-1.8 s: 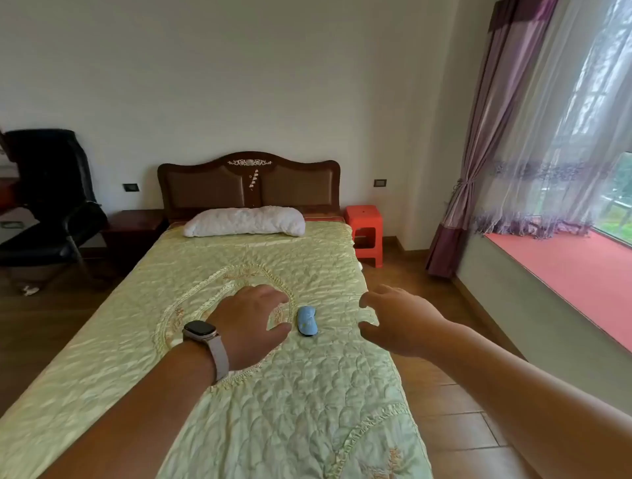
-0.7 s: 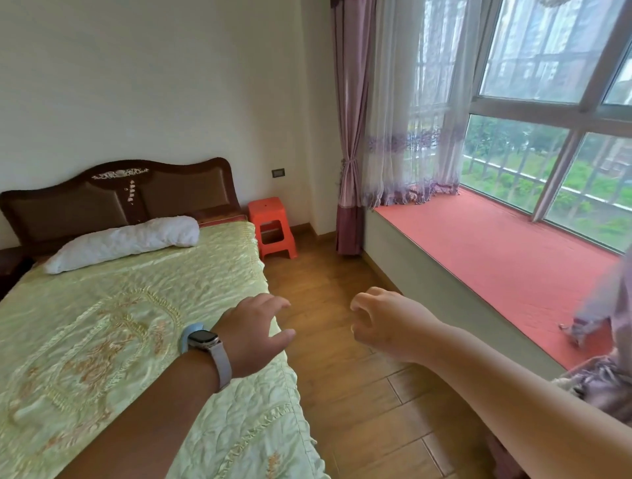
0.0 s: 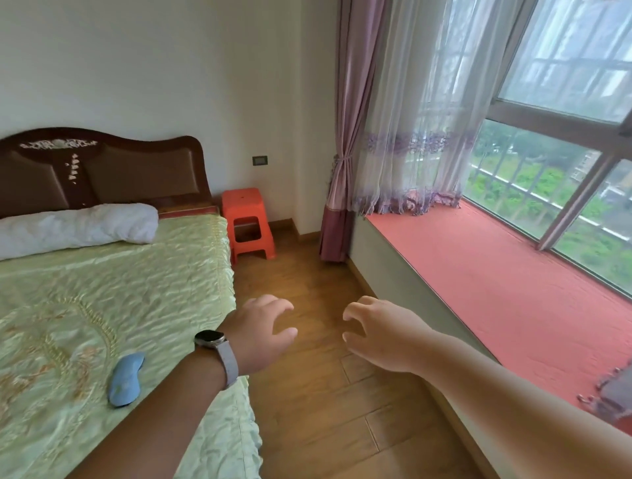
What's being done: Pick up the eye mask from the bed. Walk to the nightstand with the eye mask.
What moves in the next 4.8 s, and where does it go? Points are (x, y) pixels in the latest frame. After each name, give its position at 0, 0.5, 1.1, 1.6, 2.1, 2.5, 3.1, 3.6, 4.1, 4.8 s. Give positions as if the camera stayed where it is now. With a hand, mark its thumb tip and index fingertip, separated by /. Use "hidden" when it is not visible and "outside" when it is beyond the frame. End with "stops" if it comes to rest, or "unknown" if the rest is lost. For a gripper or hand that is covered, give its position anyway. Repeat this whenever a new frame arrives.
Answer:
blue and black eye mask: (125, 379) (125, 379) (125, 379) (125, 379) (125, 379) (125, 379) (124, 376) (134, 389) (133, 382) (103, 331)
left hand: (296, 325)/(294, 305) (256, 280)/(249, 267) (200, 263)/(186, 260) (109, 292)/(93, 294) (67, 315)/(52, 321) (75, 335)/(66, 346) (121, 374)/(105, 383) (138, 388)/(118, 390) (126, 392)/(114, 389) (80, 334)/(88, 332)
right hand: (341, 329)/(340, 312) (285, 271)/(283, 262) (235, 246)/(223, 243) (143, 260)/(136, 260) (96, 279)/(89, 281) (97, 307)/(87, 313) (127, 348)/(117, 354) (145, 362)/(126, 370) (137, 356)/(128, 362) (85, 304)/(89, 302)

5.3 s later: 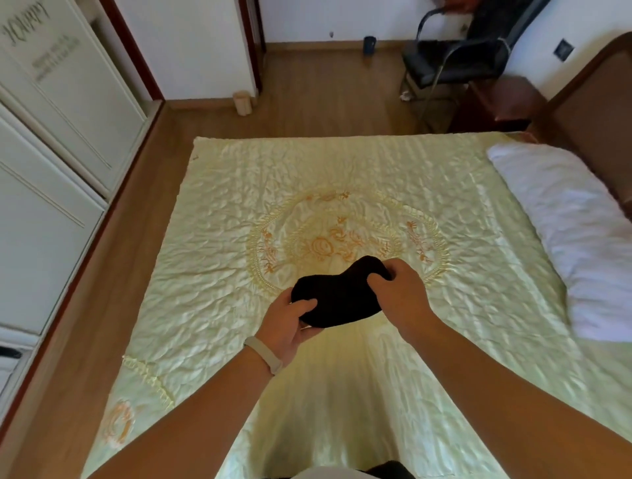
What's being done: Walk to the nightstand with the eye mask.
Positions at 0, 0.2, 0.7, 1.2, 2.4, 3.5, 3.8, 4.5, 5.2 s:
blue and black eye mask: (341, 295) (339, 287) (341, 264) (340, 284) outside outside outside outside outside
left hand: (315, 303)/(315, 288) (325, 299)/(323, 281) (350, 277)/(353, 256) (350, 294)/(342, 273) outside unknown
right hand: (372, 278)/(374, 275) (360, 271)/(362, 267) (347, 292)/(341, 276) (369, 300)/(355, 283) outside outside outside outside outside

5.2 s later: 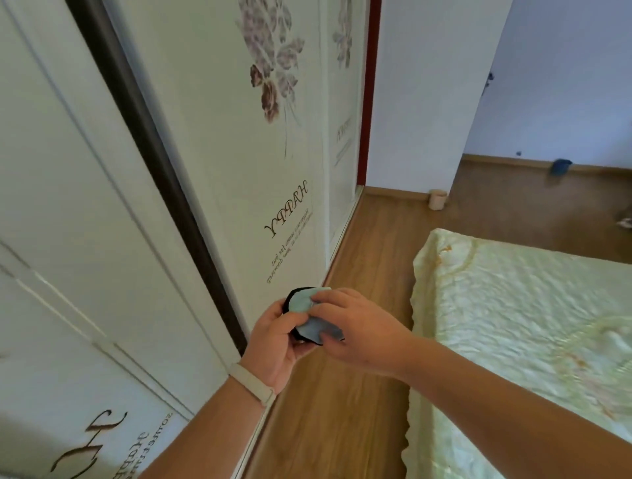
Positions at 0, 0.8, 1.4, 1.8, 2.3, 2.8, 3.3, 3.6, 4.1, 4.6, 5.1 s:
blue and black eye mask: (309, 315) (371, 211) (402, 168) (437, 145) (431, 130) (419, 109) (439, 103) (462, 93) (491, 88) (521, 78) (570, 85)
left hand: (307, 314)/(311, 299) (369, 211)/(373, 206) (401, 169)/(405, 166) (436, 145)/(440, 143) (431, 131)/(434, 128) (419, 110)/(422, 108) (439, 104)/(442, 102) (461, 93)/(465, 91) (490, 88)/(495, 86) (521, 78)/(527, 77) (569, 86)/(577, 84)
right hand: (320, 335)/(304, 307) (374, 220)/(369, 206) (404, 174)/(401, 165) (439, 152)/(437, 142) (434, 135)/(432, 127) (420, 112)/(419, 106) (439, 106)/(439, 100) (462, 97)/(463, 91) (489, 91)/(491, 86) (517, 80)/(522, 75) (564, 87)/(572, 81)

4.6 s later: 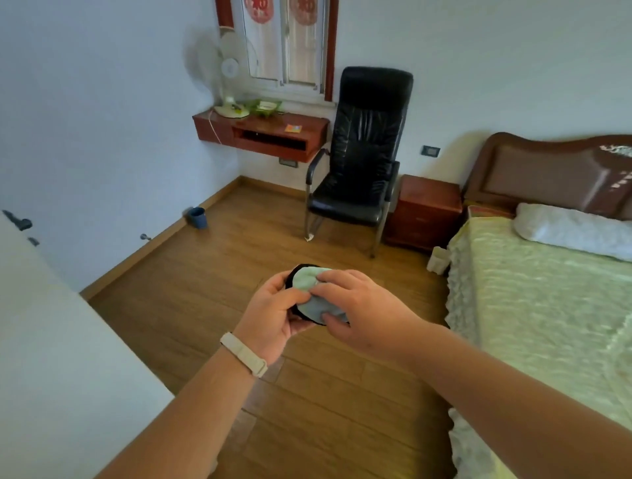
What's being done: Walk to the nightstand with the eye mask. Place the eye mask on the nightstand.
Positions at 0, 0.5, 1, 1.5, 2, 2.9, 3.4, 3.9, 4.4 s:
blue and black eye mask: (311, 293) (373, 227) (440, 179) (427, 151) (432, 131) (468, 120) (457, 134) (456, 148) (452, 173)
left hand: (306, 292)/(312, 276) (368, 227)/(373, 217) (434, 177)/(441, 170) (426, 150)/(429, 146) (431, 132)/(436, 129) (466, 121)/(468, 118) (455, 135)/(457, 132) (456, 148)/(457, 148) (452, 173)/(453, 173)
right hand: (322, 315)/(307, 285) (381, 241)/(371, 219) (444, 189)/(439, 172) (429, 158)/(425, 147) (433, 135)/(431, 127) (470, 123)/(468, 117) (458, 135)/(457, 132) (458, 149)/(456, 147) (454, 175)/(453, 173)

